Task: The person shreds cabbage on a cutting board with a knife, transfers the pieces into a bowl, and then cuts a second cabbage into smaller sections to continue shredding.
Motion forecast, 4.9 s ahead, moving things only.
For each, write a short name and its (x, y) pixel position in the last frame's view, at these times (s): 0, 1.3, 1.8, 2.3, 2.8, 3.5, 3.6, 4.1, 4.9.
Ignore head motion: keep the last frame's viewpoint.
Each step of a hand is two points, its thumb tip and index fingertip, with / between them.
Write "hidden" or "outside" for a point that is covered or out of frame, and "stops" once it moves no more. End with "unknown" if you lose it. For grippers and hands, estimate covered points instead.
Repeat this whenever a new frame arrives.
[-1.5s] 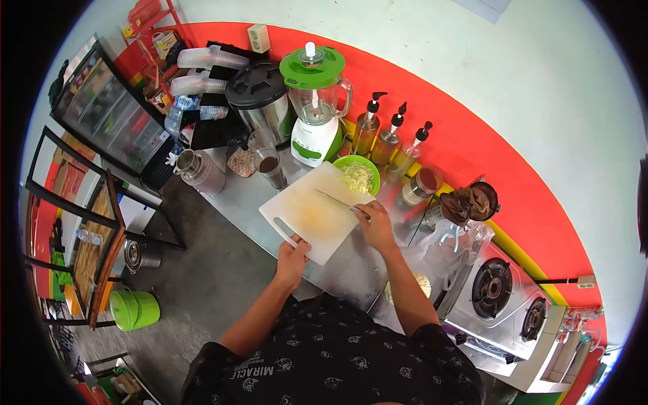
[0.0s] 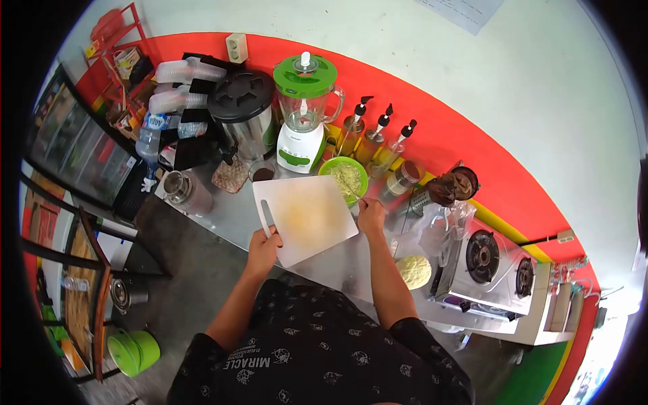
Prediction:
white plastic cutting board: (305, 218) (285, 232) (321, 247) (328, 239) (333, 242) stops
kitchen knife: (350, 191) (354, 227) (357, 262) (365, 255) (370, 264) stops
cabbage head: (413, 271) (413, 271) (413, 271) (413, 271) (413, 271) (412, 272) (414, 274) (390, 280) (330, 234)
left hand: (278, 236)/(283, 239) (248, 243)/(259, 240) (289, 246)/(300, 248) (296, 230)/(302, 228) (312, 228)/(317, 227) (418, 277)/(418, 256) (418, 279)/(420, 260) (385, 283)/(411, 266) (316, 234)/(323, 216)
right hand: (361, 197)/(363, 199) (359, 229)/(362, 230) (356, 278)/(360, 276) (355, 267)/(364, 266) (403, 274)/(405, 278) (420, 305)/(424, 307) (421, 310)/(422, 311) (414, 275)/(411, 268) (346, 224)/(347, 230)

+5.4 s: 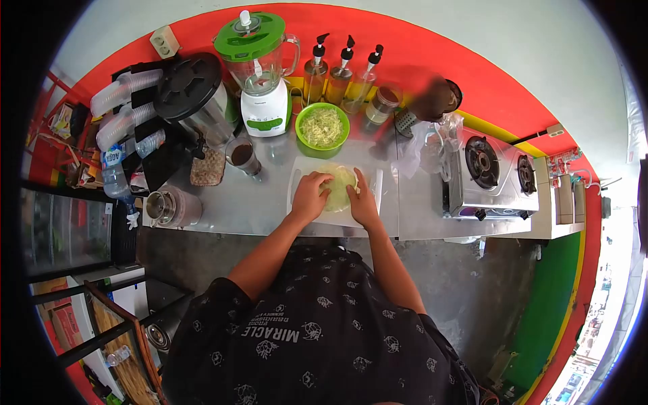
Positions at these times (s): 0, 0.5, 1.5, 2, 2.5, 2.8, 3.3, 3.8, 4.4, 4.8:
cabbage head: (336, 187) (339, 187) (343, 187) (353, 189) (352, 187) (349, 188) (351, 186) (350, 188) (342, 189) (349, 184)
left hand: (327, 191)/(331, 174) (331, 188)/(334, 176) (337, 185)/(338, 168) (354, 186)/(353, 172) (352, 185)/(352, 172) (348, 193)/(349, 183) (345, 199)/(349, 193) (338, 213)/(346, 206) (311, 226)/(318, 223) (299, 216)/(306, 212)
right hand: (349, 183)/(357, 167) (352, 184)/(358, 169) (357, 189)/(363, 175) (370, 195)/(374, 177) (366, 193)/(368, 178) (365, 196)/(367, 181) (365, 203)/(367, 198) (349, 223)/(350, 218) (326, 201)/(353, 168) (336, 191)/(366, 168)

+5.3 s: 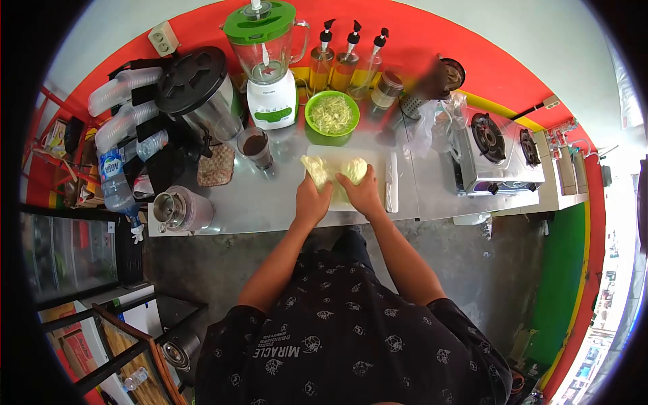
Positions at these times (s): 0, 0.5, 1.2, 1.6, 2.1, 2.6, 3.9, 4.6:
cabbage head: (352, 177) (351, 172) (354, 168) (355, 169) (357, 175) (364, 179) (430, 191) (433, 184)
pale cabbage leaf: (317, 171) (330, 160) (327, 168) (327, 171) (328, 183) (332, 181) (375, 189) (352, 187)
left hand: (333, 178)/(322, 166) (338, 171)/(333, 169) (335, 169)/(335, 168) (333, 170)/(332, 167) (335, 181)/(339, 176) (339, 181)/(341, 175) (378, 193)/(377, 180) (354, 188)/(351, 176)
right hand: (338, 175)/(367, 161) (339, 162)/(363, 160) (336, 157)/(358, 156) (339, 165)/(358, 155) (344, 181)/(355, 156) (357, 187)/(363, 161) (449, 183)/(433, 185) (427, 189)/(438, 183)

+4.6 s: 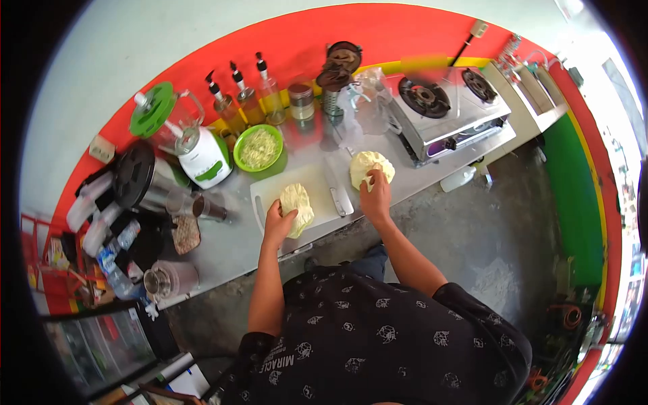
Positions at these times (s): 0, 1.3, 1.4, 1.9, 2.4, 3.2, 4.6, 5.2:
kitchen knife: (336, 188) (329, 197) (315, 196) (300, 200) (302, 203) (299, 199) stops
pale cabbage leaf: (296, 208) (297, 194) (297, 194) (296, 192) (297, 193) (297, 193) (305, 186) (305, 186)
left hand: (296, 208)/(292, 198) (304, 211)/(303, 204) (304, 209)/(302, 203) (298, 205)/(296, 203) (300, 206)/(298, 206) (299, 208)/(298, 206) (283, 199)/(285, 207) (294, 207)/(292, 203)
right hand: (367, 179)/(375, 168) (333, 202)/(340, 201) (326, 208)/(333, 206) (314, 216)/(323, 213) (315, 220)/(324, 216) (310, 214)/(319, 211) (305, 209)/(315, 204) (304, 217)/(316, 217)

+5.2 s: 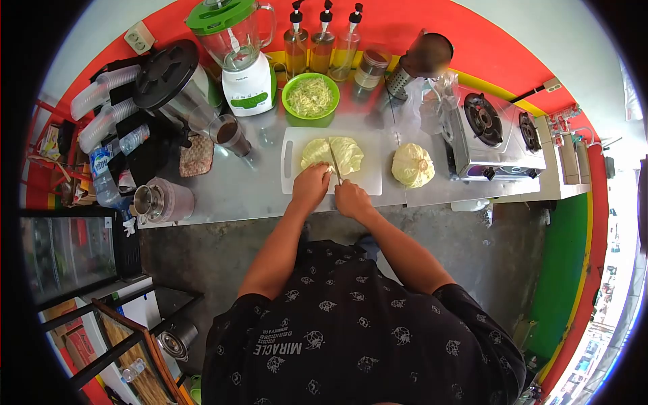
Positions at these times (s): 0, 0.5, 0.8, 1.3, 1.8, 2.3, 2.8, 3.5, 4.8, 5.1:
kitchen knife: (335, 163) (334, 157) (348, 158) (442, 184) (421, 176) (346, 164) (343, 168) (341, 165) (356, 178) (366, 168)
cabbage leaf half: (316, 155) (318, 151) (325, 140) (420, 163) (413, 164) stops
left hand: (330, 171)/(329, 165) (323, 159)/(316, 167) (330, 135)/(333, 136) (421, 156)/(423, 154) (369, 162)/(367, 149) (311, 170)/(316, 156) (331, 177)/(332, 161) (334, 174)/(334, 158) (314, 165)/(314, 149) (352, 165)/(353, 152)
right hand: (335, 184)/(345, 188) (332, 180)/(342, 179) (347, 178)/(353, 183) (430, 194)/(426, 203) (410, 192)/(410, 203) (349, 182)/(357, 188) (346, 184)/(355, 184) (344, 184)/(353, 184) (359, 198)/(369, 198) (366, 184)/(374, 186)

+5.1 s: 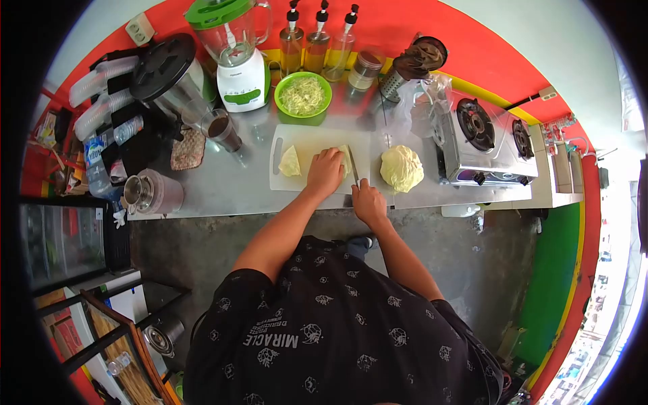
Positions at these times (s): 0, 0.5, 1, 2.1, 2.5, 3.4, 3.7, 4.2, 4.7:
kitchen knife: (354, 168) (350, 168) (349, 168) (354, 175) (346, 170) (341, 167) (342, 171) (345, 171) (358, 180)
right hand: (353, 184)/(362, 186) (351, 186)/(358, 188) (352, 187)/(355, 188) (356, 196)/(362, 195) (345, 187)/(354, 188) (341, 182)/(348, 184) (345, 188)/(351, 187) (346, 190)/(352, 187) (364, 208)/(369, 201)

